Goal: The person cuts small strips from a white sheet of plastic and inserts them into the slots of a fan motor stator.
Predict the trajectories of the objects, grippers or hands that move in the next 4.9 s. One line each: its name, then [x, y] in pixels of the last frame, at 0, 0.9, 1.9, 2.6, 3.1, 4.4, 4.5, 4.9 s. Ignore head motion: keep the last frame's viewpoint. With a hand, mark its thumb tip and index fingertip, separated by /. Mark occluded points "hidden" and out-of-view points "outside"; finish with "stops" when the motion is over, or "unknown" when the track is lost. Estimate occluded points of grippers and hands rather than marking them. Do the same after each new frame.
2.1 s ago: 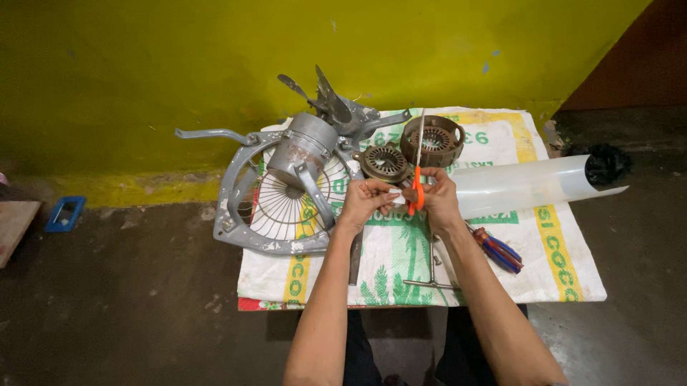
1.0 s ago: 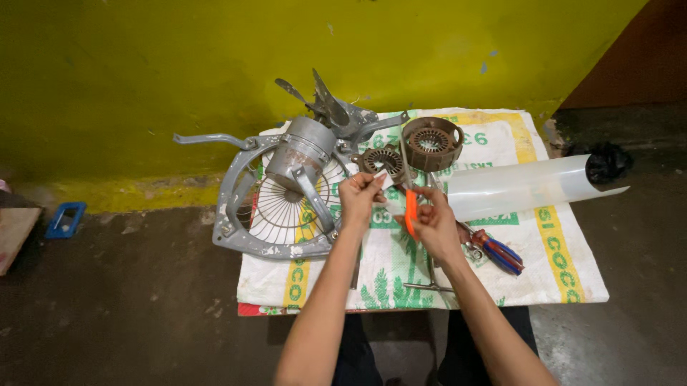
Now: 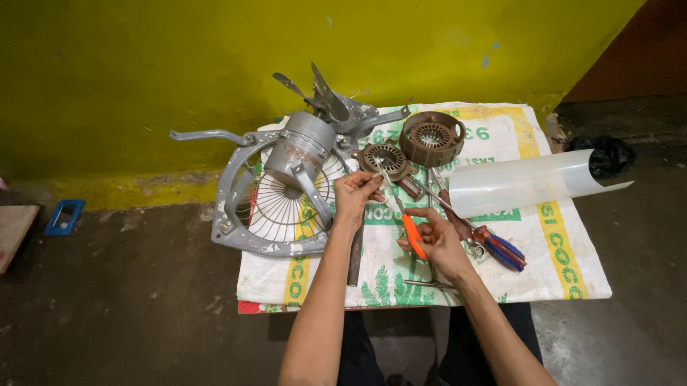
right hand: [404, 243]/[405, 214] [413, 244]/[410, 215] [422, 240]/[414, 223] [418, 245]/[414, 218] [424, 245]/[417, 217] [418, 248]/[414, 220] stops

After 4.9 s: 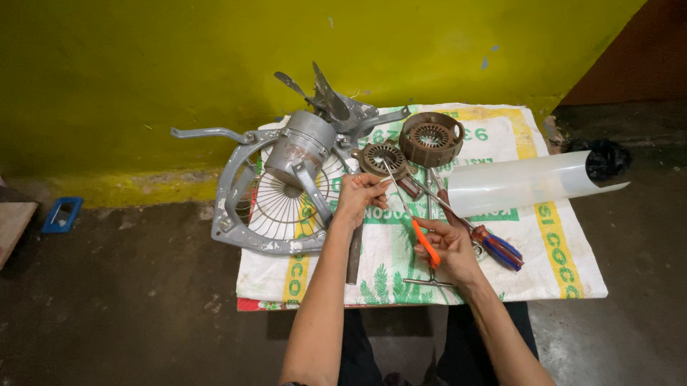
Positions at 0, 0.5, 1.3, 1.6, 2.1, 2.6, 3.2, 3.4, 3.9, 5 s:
orange-handled scissors: [410, 214] [428, 187] [435, 233] stops
curled white plastic sheet: [522, 182] [522, 182] [522, 182] [522, 182] [522, 182] [522, 182] [522, 182] [522, 182] [522, 182] [395, 132]
small white plastic strip: [385, 179] [381, 187] [390, 205] [386, 206] [394, 201] [390, 205] [391, 213] [387, 214] hidden hidden
left hand: [388, 182]/[387, 184] [381, 188]/[379, 185] [389, 210]/[388, 193] [384, 213]/[385, 186] [383, 210]/[383, 191] [377, 195]/[375, 197] [378, 211]/[380, 206] [375, 215]/[379, 213] [461, 186]/[441, 167] [387, 200]/[389, 197]
right hand: [417, 250]/[414, 220] [426, 217]/[437, 194] [397, 211]/[403, 199] [393, 209]/[400, 204] [407, 197]/[408, 198] [402, 201]/[402, 190] [402, 203]/[402, 200] [395, 209]/[397, 206] [391, 213]/[412, 192] [404, 201]/[408, 203]

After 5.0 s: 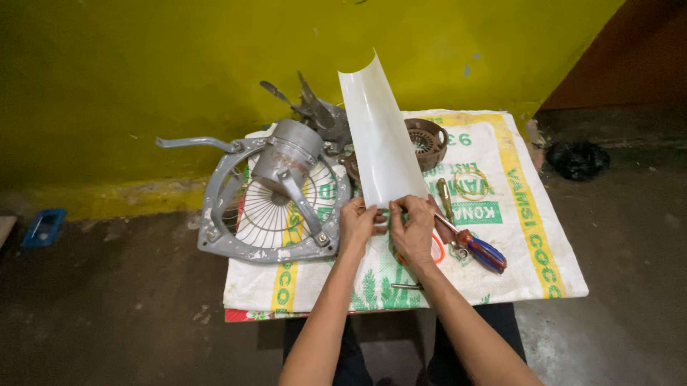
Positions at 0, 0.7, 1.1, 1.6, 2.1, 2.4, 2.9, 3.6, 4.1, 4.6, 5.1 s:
left hand: [376, 204]/[379, 201] [388, 195]/[382, 192] stops
right hand: [393, 205]/[397, 208] [394, 204]/[397, 203] [403, 202]/[407, 201] [395, 202]/[398, 203] [401, 204]/[407, 201] [399, 200]/[419, 195] stops

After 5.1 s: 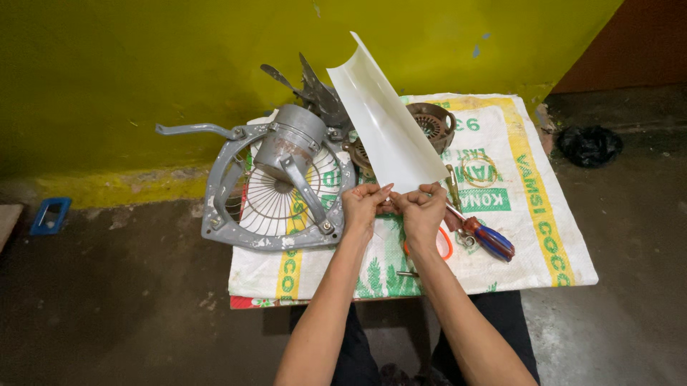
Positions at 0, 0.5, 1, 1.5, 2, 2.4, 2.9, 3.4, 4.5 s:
orange-handled scissors: [425, 229] [425, 229] [422, 211] [414, 232] [407, 235] [396, 220] stops
curled white plastic sheet: [386, 120] [387, 119] [387, 115] [377, 105] [379, 105] [384, 110] stops
left hand: [388, 188]/[387, 189] [388, 188]/[386, 189] [383, 182]/[381, 184] [375, 173]/[373, 176] [377, 173]/[374, 175] [376, 177]/[375, 178] stops
right hand: [395, 193]/[420, 188] [397, 191]/[418, 188] [414, 245]/[429, 227] [428, 266]/[431, 241] [426, 257]/[415, 254] [417, 233]/[411, 241] [422, 238]/[407, 238] [414, 234]/[397, 236] [417, 241]/[401, 244]

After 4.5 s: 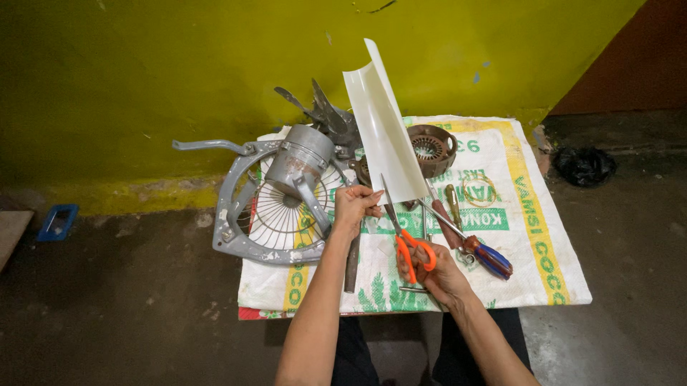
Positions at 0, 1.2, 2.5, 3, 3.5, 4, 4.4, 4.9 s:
curled white plastic sheet: [385, 129] [384, 130] [389, 138] [381, 130] [394, 132] [401, 128] [397, 131] [398, 135]
left hand: [380, 194]/[379, 195] [378, 195]/[378, 195] [380, 204]/[379, 204] [379, 180]/[378, 185] [381, 184]/[382, 191] [384, 186]/[386, 191] stops

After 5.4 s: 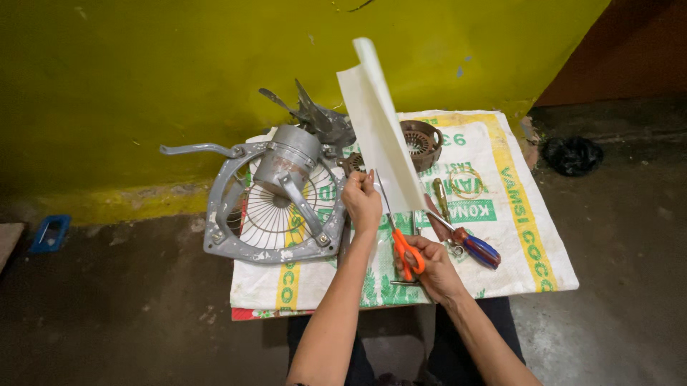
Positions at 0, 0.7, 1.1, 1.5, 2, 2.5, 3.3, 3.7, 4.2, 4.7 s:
curled white plastic sheet: [382, 133] [392, 140] [394, 144] [391, 147] [394, 151] [392, 150] [399, 157] [394, 156] [400, 162] [396, 165]
left hand: [368, 176]/[370, 180] [377, 181]/[377, 191] [377, 182]/[377, 192] [377, 186]/[378, 198] [364, 170]/[364, 178] [368, 170]/[367, 180] [375, 174]/[374, 185] [373, 174]/[374, 185] [367, 169]/[368, 174] [367, 173]/[371, 180]

